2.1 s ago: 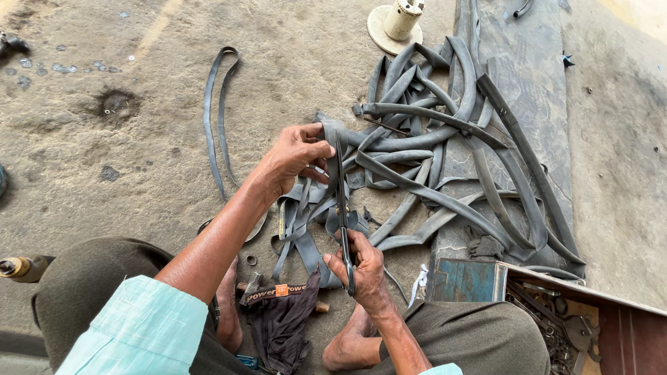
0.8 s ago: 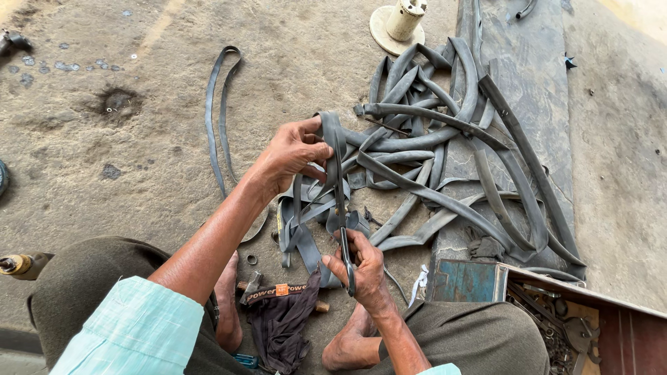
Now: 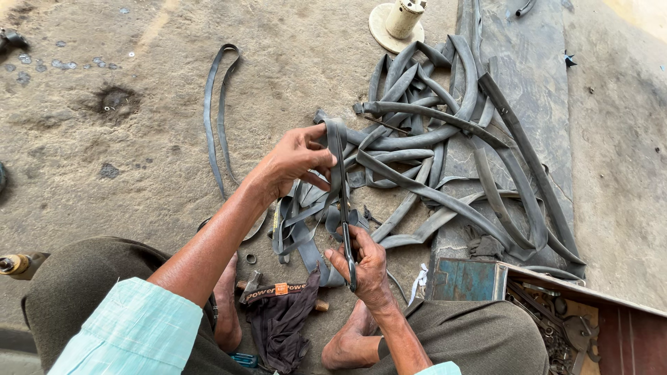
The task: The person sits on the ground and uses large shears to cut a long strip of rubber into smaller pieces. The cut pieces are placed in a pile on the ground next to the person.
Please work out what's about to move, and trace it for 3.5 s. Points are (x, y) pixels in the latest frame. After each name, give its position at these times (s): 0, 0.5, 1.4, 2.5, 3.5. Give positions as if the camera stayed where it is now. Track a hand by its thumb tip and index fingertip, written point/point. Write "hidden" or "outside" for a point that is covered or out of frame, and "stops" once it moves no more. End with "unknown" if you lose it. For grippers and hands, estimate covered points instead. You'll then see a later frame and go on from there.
large black-handled shears: (345, 211) (344, 208) (348, 209) (356, 205) (380, 195)
narrow gray rubber strip: (336, 154) (338, 153) (343, 155) (349, 174) (348, 186)
left hand: (331, 160)/(326, 130) (337, 161)/(343, 134) (340, 171)/(349, 136) (350, 188)/(357, 175) (350, 188)/(350, 186)
right hand: (328, 253)/(338, 231) (326, 253)/(336, 227) (329, 254)/(339, 230) (335, 252)/(344, 227) (359, 244)/(365, 217)

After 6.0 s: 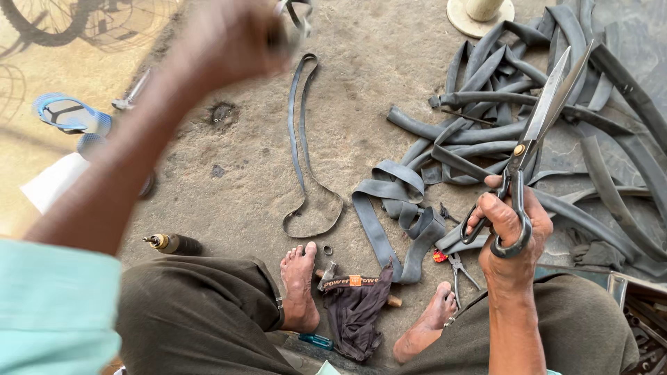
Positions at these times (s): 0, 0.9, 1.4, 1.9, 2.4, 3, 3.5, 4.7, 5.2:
large black-handled shears: (520, 153) (537, 161) (533, 160) (532, 164) (533, 158) (544, 164) (586, 165) (580, 162) (584, 159)
narrow gray rubber strip: (295, 21) (282, 144) (282, 144) (288, 148) (272, 152) (283, 139) stops
wide gray rubber strip: (394, 208) (394, 208) (394, 208) (394, 208) (394, 208) (394, 208) (394, 208) (466, 155) (485, 126)
left hand: (272, 32)/(273, 30) (296, 229)/(294, 216) (295, 227)/(279, 231) (315, 247)/(309, 225) (259, 250)/(247, 236) (296, 226)/(290, 212) (366, 227)/(363, 222) (393, 260)/(383, 246) (473, 100)/(463, 103)
right hand: (491, 199)/(488, 182) (506, 203)/(500, 189) (506, 201)/(501, 188) (505, 202)/(501, 190) (509, 199)/(501, 187) (520, 201)/(509, 190) (556, 199)/(544, 188) (554, 197)/(537, 184) (552, 190)/(538, 178)

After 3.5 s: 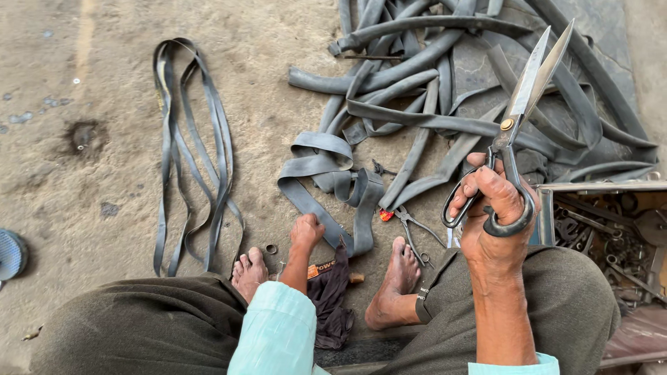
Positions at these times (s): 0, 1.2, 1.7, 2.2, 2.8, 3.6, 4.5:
large black-handled shears: (508, 127) (501, 124) (504, 120) (498, 121) (432, 151) (418, 152) (403, 163)
wide gray rubber strip: (329, 179) (336, 177) (368, 115) (378, 147) (399, 212) (353, 186) (369, 185)
left hand: (323, 225)/(319, 220) (360, 247)/(347, 236) (384, 69)/(375, 73) unknown
right hand: (489, 173)/(475, 159) (486, 169)/(467, 156) (482, 163)/(466, 150) (461, 170)/(456, 154) (433, 188)/(405, 180) (407, 232)/(394, 174) (416, 198)/(382, 200)

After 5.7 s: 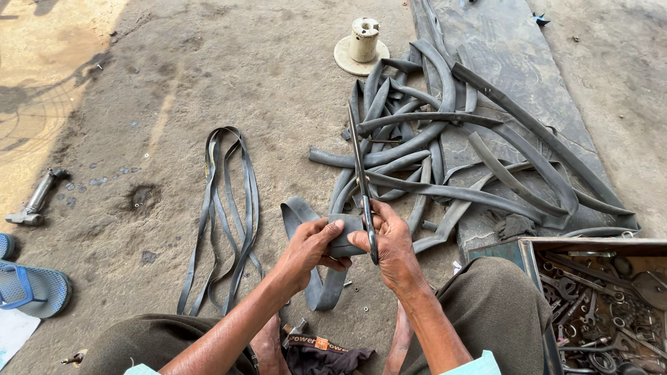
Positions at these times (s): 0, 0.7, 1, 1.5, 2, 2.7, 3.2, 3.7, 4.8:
large black-handled shears: (363, 185) (377, 193) (372, 192) (394, 184) (410, 195) (351, 231) (344, 222) (341, 218) (334, 219)
wide gray rubber strip: (344, 234) (348, 241) (348, 241) (322, 59) (336, 160) (329, 154) (320, 156) (313, 154) (309, 164)
left hand: (339, 219)/(351, 233) (349, 238)/(351, 238) (348, 240)/(348, 239) (324, 35)/(330, 37) (339, 149)/(341, 145) (330, 147)/(332, 144) (322, 152)/(326, 152) (315, 151)/(320, 149) (313, 180)/(312, 163)
right hand: (354, 236)/(360, 203) (363, 226)/(372, 208) (359, 228)/(368, 207) (381, 214)/(382, 205) (402, 227)/(398, 218) (355, 284)/(354, 253) (344, 275)/(345, 245) (339, 272)/(343, 242) (330, 270)/(338, 238)

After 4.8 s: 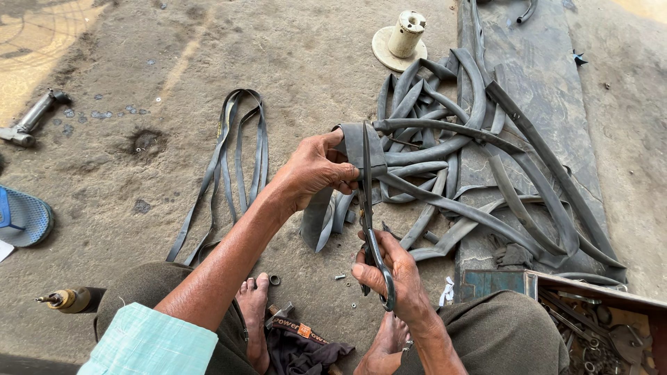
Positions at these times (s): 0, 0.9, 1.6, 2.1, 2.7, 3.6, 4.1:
wide gray rubber strip: (357, 154) (356, 154) (353, 155) (354, 158) (351, 161) (350, 161) (340, 156)
left hand: (359, 172)/(359, 153) (357, 174)/(360, 152) (353, 173)/(346, 143) (357, 182)/(361, 157) (347, 163)/(351, 149) (347, 169)/(351, 148) (333, 155)/(338, 142)
right hand: (357, 269)/(363, 236) (356, 266)/(362, 238) (353, 268)/(361, 238) (353, 263)/(359, 236) (348, 267)/(355, 238) (345, 264)/(351, 236) (357, 260)/(351, 248)

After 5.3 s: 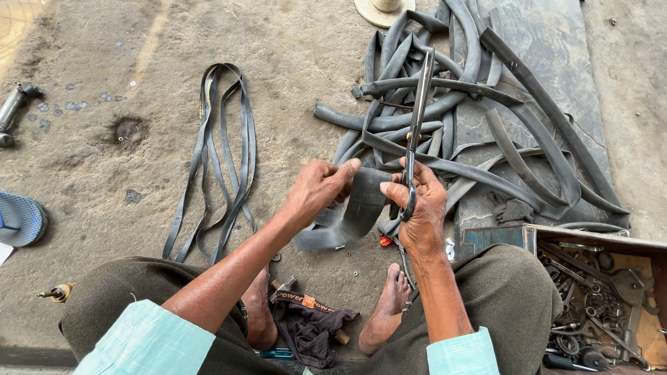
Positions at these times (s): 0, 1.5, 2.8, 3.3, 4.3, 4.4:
large black-handled shears: (414, 138) (354, 191) (348, 183) (345, 183) stops
wide gray rubber strip: (363, 198) (341, 137) (337, 138) stops
left hand: (356, 165)/(346, 192) (341, 139)/(346, 112) (336, 145)/(334, 111) (333, 146)/(333, 108) stops
right hand: (387, 187)/(402, 161) (354, 248)/(354, 213) (342, 235)/(348, 203) (340, 236)/(347, 206) (336, 239)/(343, 207) (336, 239)/(343, 207)

